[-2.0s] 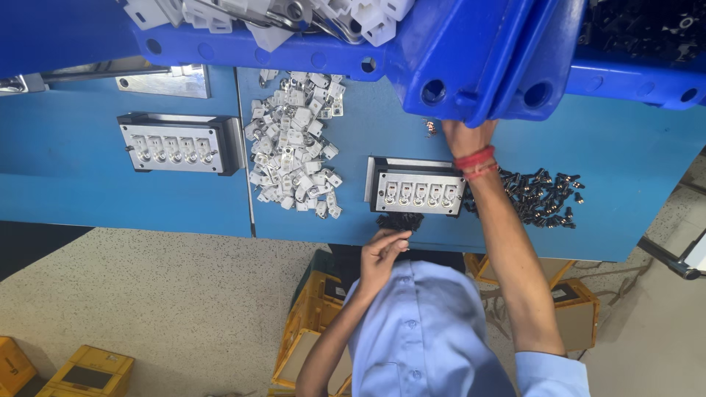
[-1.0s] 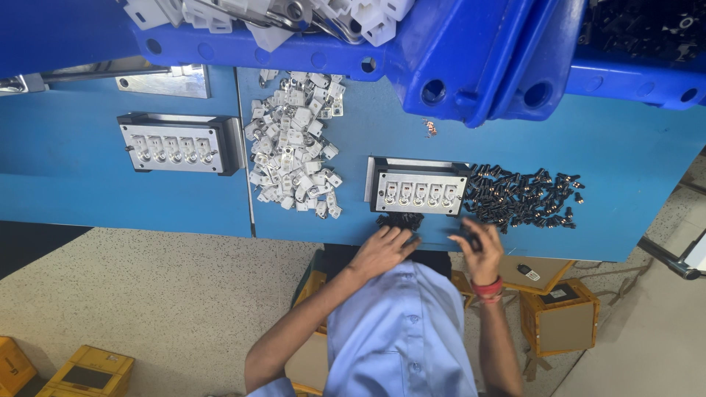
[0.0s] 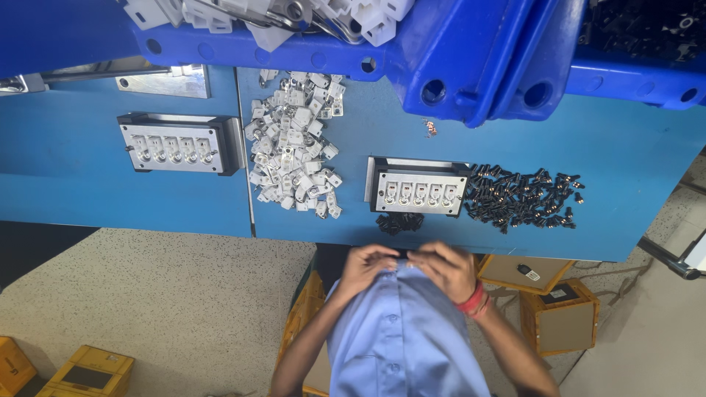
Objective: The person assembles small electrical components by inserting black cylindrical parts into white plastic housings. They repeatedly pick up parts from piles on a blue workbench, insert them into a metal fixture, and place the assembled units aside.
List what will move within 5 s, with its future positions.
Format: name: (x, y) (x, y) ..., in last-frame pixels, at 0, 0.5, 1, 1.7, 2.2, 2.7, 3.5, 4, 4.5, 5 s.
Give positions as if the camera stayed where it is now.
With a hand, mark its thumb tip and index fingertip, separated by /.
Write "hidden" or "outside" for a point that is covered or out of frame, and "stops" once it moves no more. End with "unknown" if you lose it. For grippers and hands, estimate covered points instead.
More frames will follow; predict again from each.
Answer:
small black cylindrical part: hidden hidden hidden (387, 253) (427, 260) (420, 257) hidden hidden hidden hidden
left hand: (393, 260)/(396, 253) (440, 292)/(431, 277) (410, 224)/(395, 222) (382, 254)/(383, 247) (425, 264)/(425, 253) (417, 267)/(419, 247) (375, 234)/(378, 225) (396, 263)/(395, 251) (426, 266)/(421, 250) (411, 241)/(402, 234)
right hand: (413, 264)/(411, 253) (438, 291)/(439, 276) (468, 214)/(480, 203) (453, 164)/(456, 162) (437, 270)/(435, 259) (427, 267)/(427, 256) (411, 131)/(427, 122) (408, 278)/(405, 270) (434, 266)/(437, 257) (468, 153)/(480, 144)

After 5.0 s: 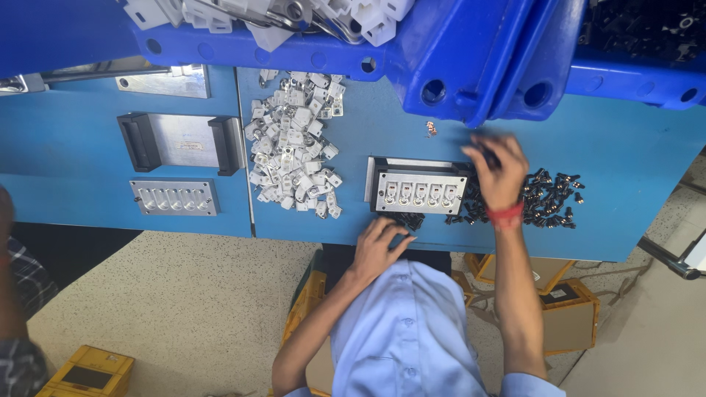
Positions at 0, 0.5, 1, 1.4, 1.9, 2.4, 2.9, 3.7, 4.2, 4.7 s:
left hand: (410, 240)/(401, 234) (407, 259)/(410, 250) (439, 275)/(441, 257) (373, 241)/(389, 222) (368, 235)/(375, 224) (413, 269)/(415, 247) (413, 284)/(418, 250) (376, 234)/(379, 219) (381, 251)/(381, 243) (409, 253)/(412, 245)
right hand: (467, 152)/(479, 143) (441, 257)/(433, 251) (439, 278)/(442, 262) (477, 193)/(483, 185) (471, 144)/(471, 139) (424, 273)/(428, 265) (416, 283)/(416, 268) (473, 141)/(481, 126) (472, 156)/(478, 146) (485, 166)/(492, 158)

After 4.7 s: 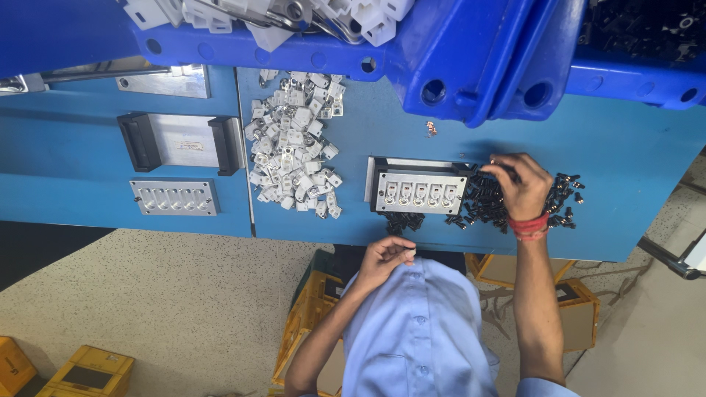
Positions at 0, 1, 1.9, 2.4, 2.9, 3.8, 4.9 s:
left hand: (410, 253)/(413, 245) (429, 270)/(422, 258) (426, 249)/(425, 235) (427, 259)/(433, 253) (425, 285)/(416, 276) (408, 232)/(412, 224) (436, 283)/(440, 258)
right hand: (487, 166)/(494, 159) (433, 267)/(440, 253) (465, 163)/(459, 150) (441, 268)/(442, 256) (426, 288)/(429, 273) (503, 145)/(512, 140) (440, 276)/(444, 264)

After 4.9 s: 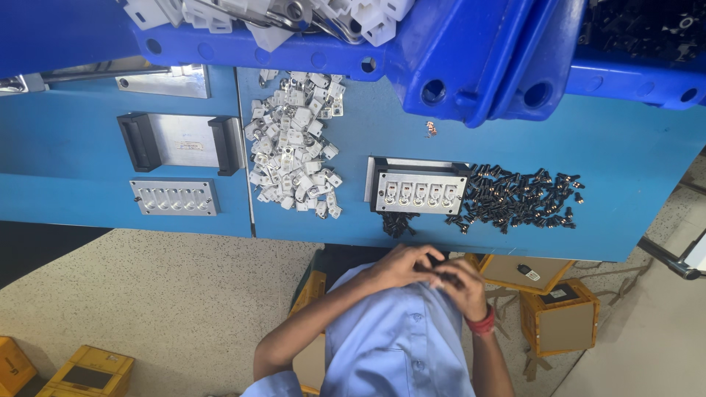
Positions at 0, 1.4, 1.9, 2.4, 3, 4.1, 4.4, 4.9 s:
left hand: (436, 282)/(440, 258) (410, 241)/(414, 231) (415, 254)/(419, 253) (399, 249)/(394, 239) (392, 241)/(409, 230) (406, 242)/(409, 232) (402, 238)/(405, 230) (418, 255)/(423, 248)
right hand: (440, 276)/(443, 263) (512, 150)/(518, 140) (420, 262)/(423, 248) (444, 267)/(456, 253) (458, 233)/(472, 222) (486, 111)/(497, 103) (478, 124)/(485, 114) (427, 257)/(427, 246)

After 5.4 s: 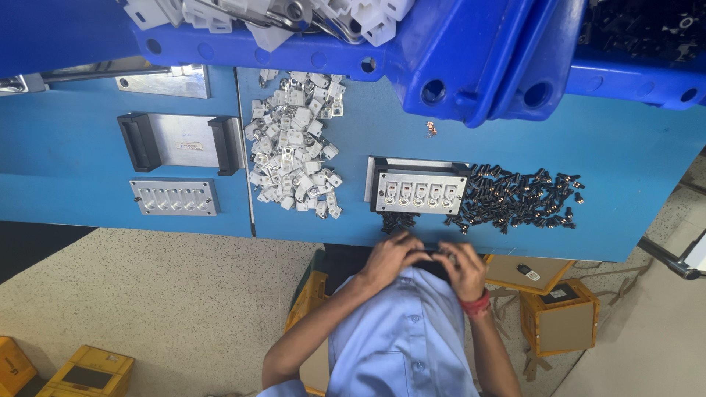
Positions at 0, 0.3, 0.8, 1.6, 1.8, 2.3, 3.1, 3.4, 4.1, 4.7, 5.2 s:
small black cylindrical part: hidden hidden (386, 229) (417, 265) (421, 273) (425, 282) (455, 224) hidden hidden hidden hidden
small black cylindrical part: hidden hidden hidden hidden hidden hidden hidden hidden (398, 241) (415, 248) (457, 260)
left hand: (421, 257)/(415, 249) (385, 246)/(401, 232) (376, 242)/(388, 230) (410, 267)/(417, 255) (413, 278)/(419, 255) (422, 288)/(424, 254) (388, 241)/(406, 230) (400, 237)/(406, 229) (391, 244)/(394, 236) (407, 254)/(405, 235) (421, 206)/(412, 196)
right hand: (435, 257)/(441, 244) (469, 234)/(479, 225) (487, 126)/(495, 121) (416, 279)/(424, 263) (416, 286)/(427, 271) (418, 296)/(422, 277) (454, 228)/(469, 217) (489, 179)/(497, 174) (459, 214)/(463, 214) (419, 255)/(420, 243) (455, 267)/(461, 252)

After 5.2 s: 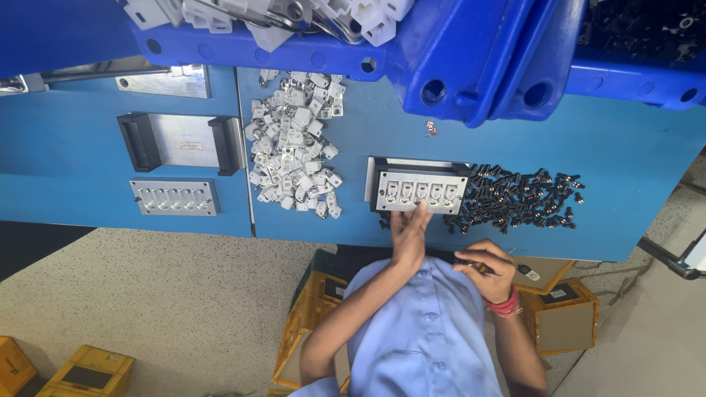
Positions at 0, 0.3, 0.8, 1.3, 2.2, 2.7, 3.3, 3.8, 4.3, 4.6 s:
metal fixture plate filled with white housings: (420, 192) (323, 224) (171, 149) stops
empty five-slot metal fixture plate: (174, 197) (174, 197) (174, 197) (183, 199) (422, 193) stops
small black cylindrical part: (457, 260) (467, 241) hidden hidden hidden hidden hidden hidden hidden hidden
left hand: (421, 206)/(412, 196) (326, 226)/(321, 222) (172, 166)/(176, 161) (226, 218)/(183, 174) (457, 219)/(441, 167) (343, 223)/(335, 206) (344, 227)/(338, 212) (399, 242)/(401, 228) (407, 249)/(412, 233) (410, 249)/(417, 232)
right hand: (454, 267)/(460, 252) (467, 248)/(473, 235) (387, 250)/(388, 236) (395, 265)/(401, 252) (464, 260)/(469, 249) (443, 224)/(448, 214) (452, 232)/(454, 223) (414, 271)/(424, 258) (430, 261)/(431, 253) (426, 280)/(428, 273)

